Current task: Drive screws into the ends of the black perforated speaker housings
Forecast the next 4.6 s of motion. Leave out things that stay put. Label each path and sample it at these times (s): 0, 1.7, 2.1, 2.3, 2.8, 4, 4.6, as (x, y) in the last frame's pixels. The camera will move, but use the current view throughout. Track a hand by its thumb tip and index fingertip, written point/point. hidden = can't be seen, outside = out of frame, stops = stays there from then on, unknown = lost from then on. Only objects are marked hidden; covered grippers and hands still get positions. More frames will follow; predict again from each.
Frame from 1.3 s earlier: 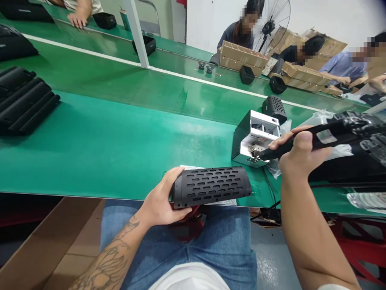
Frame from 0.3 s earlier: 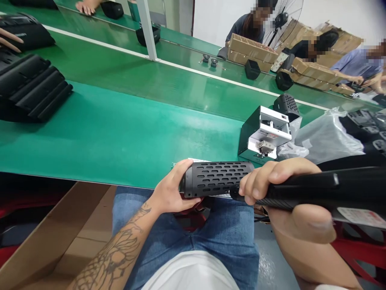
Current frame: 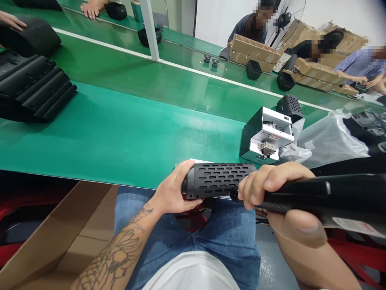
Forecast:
black electric screwdriver: (320, 200) hidden (237, 201) (238, 203) (239, 209) (349, 136) (368, 203)
left hand: (198, 198)/(194, 162) (199, 199)/(194, 163) (202, 202)/(196, 163) (202, 203)/(196, 163) (199, 199)/(193, 166) (234, 193)/(234, 159) (230, 176)/(221, 160)

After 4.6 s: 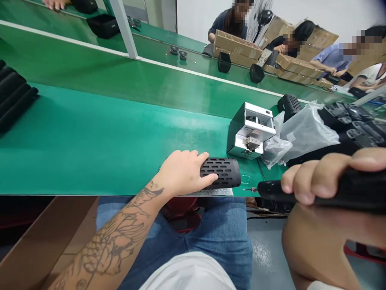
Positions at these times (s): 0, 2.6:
black electric screwdriver: (335, 189) (252, 199)
right hand: (364, 153)/(347, 147) (259, 204)/(251, 183)

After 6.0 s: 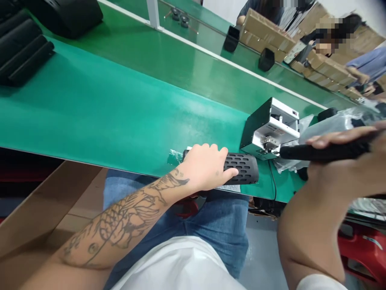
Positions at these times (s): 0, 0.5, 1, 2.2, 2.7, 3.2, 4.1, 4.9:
black electric screwdriver: hidden hidden hidden (212, 218) (277, 178) (307, 159) (205, 145) (208, 145)
black perforated speaker housing: (222, 168) (221, 168) (216, 168) (215, 169) (218, 169) (193, 142) (218, 74) (218, 74)
black perforated speaker housing: (68, 14) (68, 14) (68, 14) (68, 14) (68, 14) (68, 14) (68, 14) (130, 31)
left hand: (237, 169)/(223, 155) (222, 146)/(215, 143) (221, 147)/(217, 143) (210, 138)/(213, 132) (193, 184)/(194, 146) (168, 164)/(163, 128) (188, 79)/(175, 62) (131, 54)/(98, 27)

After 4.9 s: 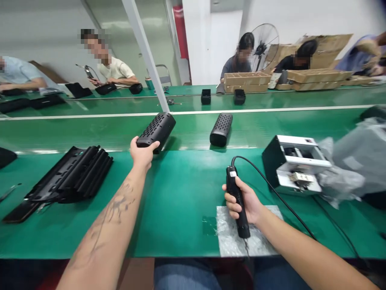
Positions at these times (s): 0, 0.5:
black electric screwdriver: (237, 201) (382, 166)
black perforated speaker housing: (156, 132) (246, 226)
left hand: (158, 143)/(138, 136) (223, 252)/(210, 207)
right hand: (234, 176)/(223, 188) outside/(365, 150)

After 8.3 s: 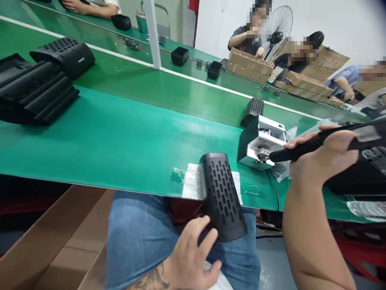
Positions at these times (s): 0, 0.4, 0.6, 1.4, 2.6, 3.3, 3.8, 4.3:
black electric screwdriver: (326, 142) (310, 144) (340, 162) (305, 182) hidden hidden (305, 200) (281, 195)
black perforated speaker housing: (222, 196) (224, 199) (213, 177) (213, 178) (213, 176) (224, 183) (221, 183) (216, 184)
left hand: (212, 251)/(216, 231) (233, 223)/(254, 200) (230, 197)/(230, 163) (229, 196)/(229, 163) (230, 193)/(228, 162) (230, 173)/(226, 159) (220, 166)/(214, 165) (222, 166)/(214, 168)
right hand: (350, 128)/(320, 131) (322, 137)/(303, 138) (384, 158)/(340, 149) (355, 202)/(295, 176) unknown

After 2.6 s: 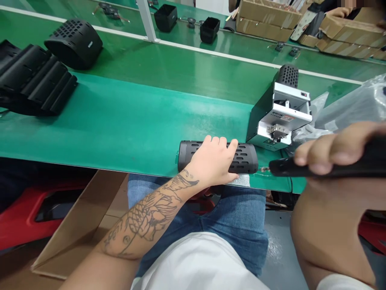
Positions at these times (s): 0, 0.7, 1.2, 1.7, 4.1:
black electric screwdriver: hidden hidden (341, 187) (298, 179) hidden
black perforated speaker housing: (218, 157) (229, 164) (226, 165) (221, 165) (218, 168)
left hand: (237, 175)/(234, 142) (235, 154)/(232, 139) (224, 147)/(218, 146) (226, 146)/(218, 149) (224, 150)/(225, 146)

